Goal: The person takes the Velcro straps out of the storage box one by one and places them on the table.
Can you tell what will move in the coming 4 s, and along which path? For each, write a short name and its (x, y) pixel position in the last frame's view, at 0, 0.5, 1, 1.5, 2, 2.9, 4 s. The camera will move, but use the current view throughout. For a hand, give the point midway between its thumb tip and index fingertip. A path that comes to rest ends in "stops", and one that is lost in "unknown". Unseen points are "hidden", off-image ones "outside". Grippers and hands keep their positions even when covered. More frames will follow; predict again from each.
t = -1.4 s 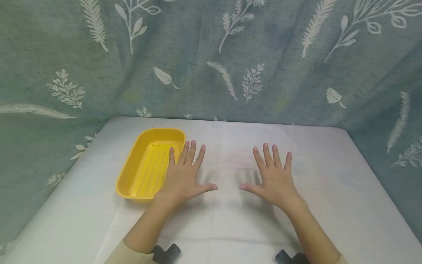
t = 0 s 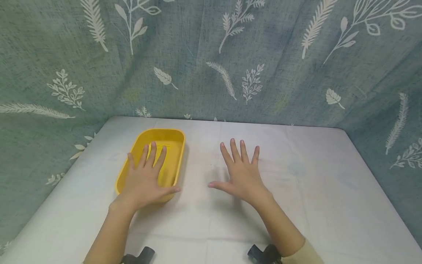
yellow plastic storage box: (152, 164) (152, 164) (152, 164) (152, 164) (152, 164) (158, 163) (169, 164)
left hand: (165, 167) (145, 166) (130, 168) (123, 173) (122, 175) (127, 176) (139, 175)

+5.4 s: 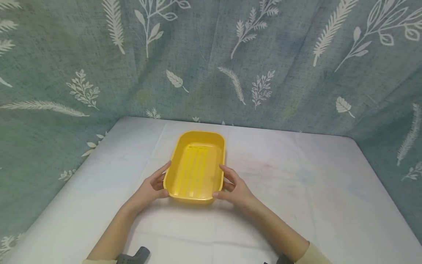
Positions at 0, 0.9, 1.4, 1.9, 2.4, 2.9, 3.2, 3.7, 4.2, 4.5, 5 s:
yellow plastic storage box: (196, 166) (208, 168) (214, 168) (220, 169) (228, 170) (235, 171) (240, 172) (243, 174) stops
left hand: (164, 177) (176, 178) (182, 178) (188, 178) (196, 180) (203, 181) (207, 182) (210, 184) (210, 187) (212, 183) (211, 182)
right hand: (209, 178) (222, 180) (228, 181) (234, 182) (242, 183) (250, 186) (254, 187) (259, 189) (260, 192) (260, 192) (261, 189)

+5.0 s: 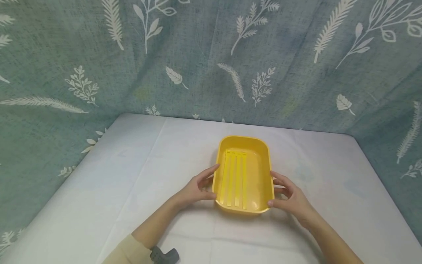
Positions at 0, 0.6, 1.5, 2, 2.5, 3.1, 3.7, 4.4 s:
right hand: (260, 186) (265, 175) (251, 150) (237, 139) (229, 133) (221, 143) (220, 155) (219, 159)

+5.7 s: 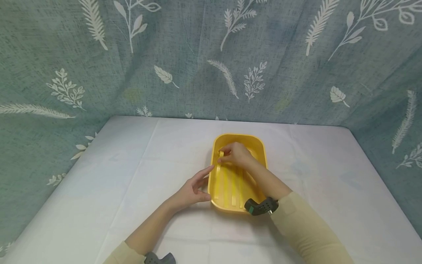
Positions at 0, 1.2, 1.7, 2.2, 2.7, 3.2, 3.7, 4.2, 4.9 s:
yellow Velcro strap: (218, 174) (221, 161) (226, 159) (227, 154) (235, 153) (244, 160) (265, 159) (282, 167) (280, 178)
right hand: (211, 156) (214, 139) (215, 137) (218, 137) (226, 136) (235, 141) (257, 141) (273, 151) (269, 162)

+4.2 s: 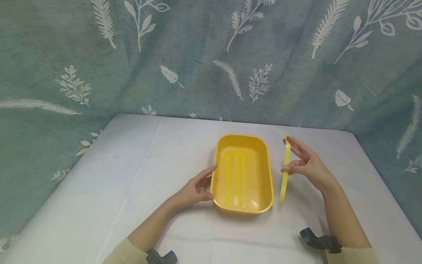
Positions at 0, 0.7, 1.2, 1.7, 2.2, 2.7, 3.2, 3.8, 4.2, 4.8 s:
yellow Velcro strap: (286, 168) (283, 179) (280, 181) stops
right hand: (277, 152) (273, 164) (270, 168) (268, 172) (267, 175) (268, 170) (269, 162) (259, 153) (252, 145) (233, 143)

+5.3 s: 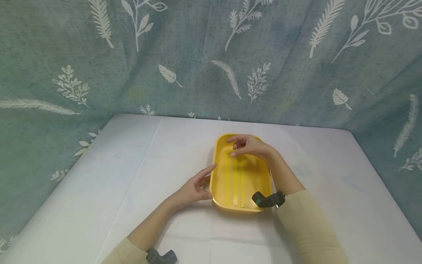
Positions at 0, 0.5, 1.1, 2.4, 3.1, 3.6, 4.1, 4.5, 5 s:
yellow Velcro strap: (228, 177) (228, 177) (228, 177) (222, 170) (235, 164) (236, 160) (233, 159) (236, 156) (245, 150)
right hand: (222, 148) (219, 158) (218, 158) (215, 151) (219, 140) (220, 140) (219, 144) (222, 142) (231, 136)

